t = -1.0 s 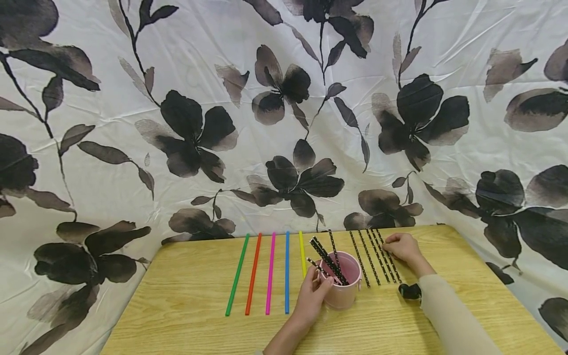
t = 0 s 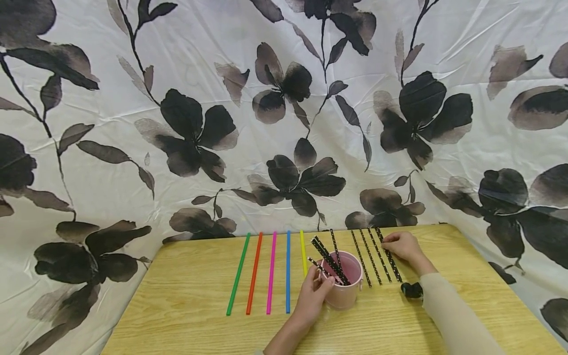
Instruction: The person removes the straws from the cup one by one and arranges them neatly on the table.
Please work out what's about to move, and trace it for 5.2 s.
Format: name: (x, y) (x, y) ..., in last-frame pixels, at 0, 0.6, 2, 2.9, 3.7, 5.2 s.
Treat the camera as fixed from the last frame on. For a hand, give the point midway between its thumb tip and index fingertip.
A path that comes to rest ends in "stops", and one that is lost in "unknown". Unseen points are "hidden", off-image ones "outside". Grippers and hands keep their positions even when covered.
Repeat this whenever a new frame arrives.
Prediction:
right hand: (373, 242) (374, 241) (380, 242) (380, 231) (336, 232) (323, 234)

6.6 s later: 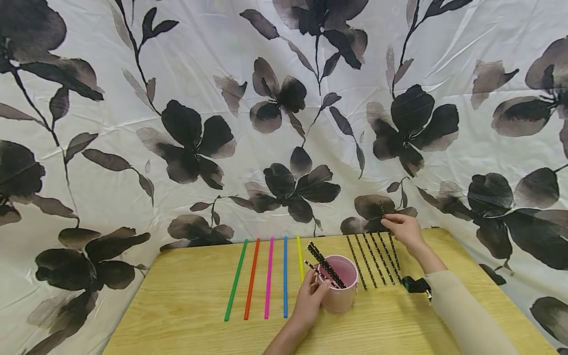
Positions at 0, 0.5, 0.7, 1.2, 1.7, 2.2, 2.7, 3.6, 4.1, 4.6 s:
black patterned straw: (392, 240) (404, 252) (404, 255) (400, 256) stops
right hand: (373, 218) (382, 229) (381, 233) (381, 239) (380, 241) stops

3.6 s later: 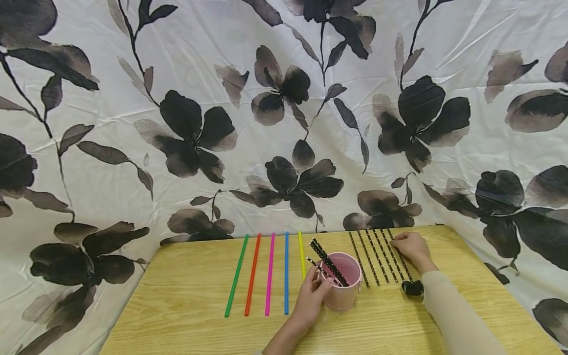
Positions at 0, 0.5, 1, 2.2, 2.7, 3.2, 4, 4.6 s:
black patterned straw: (330, 261) (330, 261) (330, 261) (330, 261) (330, 261) (330, 261) (330, 264) (332, 240)
right hand: (383, 241) (383, 241) (383, 241) (334, 223) (316, 239) (315, 248) (313, 251) (322, 221)

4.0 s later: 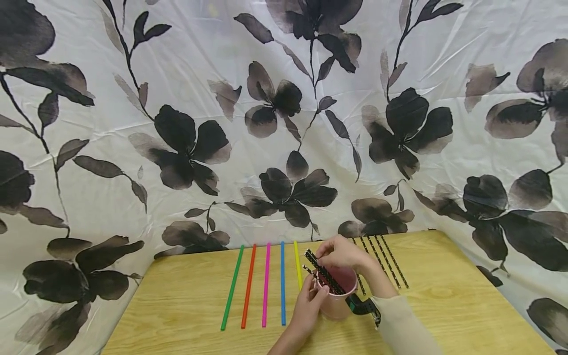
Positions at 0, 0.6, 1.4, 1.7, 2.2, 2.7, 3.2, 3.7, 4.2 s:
black patterned straw: (326, 271) (327, 247) (375, 225) (390, 235) (402, 251) (402, 256) stops
right hand: (309, 259) (316, 229) (359, 204) (369, 212) (379, 227) (380, 235) (381, 239) stops

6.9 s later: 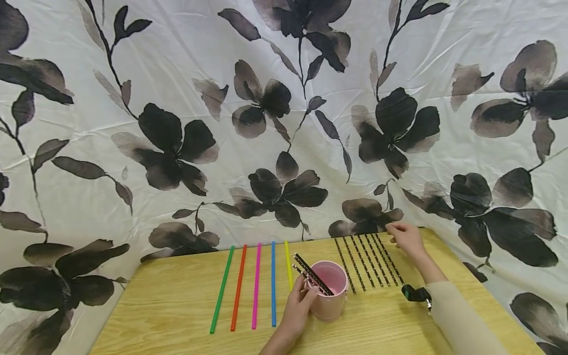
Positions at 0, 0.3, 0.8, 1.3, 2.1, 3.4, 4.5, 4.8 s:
dark black straw: (315, 274) (315, 274) (315, 274) (315, 274) (314, 275) (322, 245) (378, 232) (396, 240)
right hand: (377, 224) (360, 224) (316, 242) (298, 252) (295, 262) (310, 219) (357, 208) (372, 214)

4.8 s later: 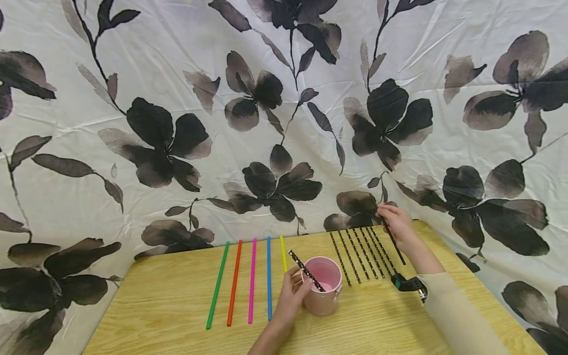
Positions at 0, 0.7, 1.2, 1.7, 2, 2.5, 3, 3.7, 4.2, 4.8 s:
dark black straw: (390, 232) (397, 248) stops
right hand: (366, 207) (376, 226) (377, 232) (375, 235) (374, 236) (374, 236) (373, 236) (373, 236) (375, 234) (351, 220)

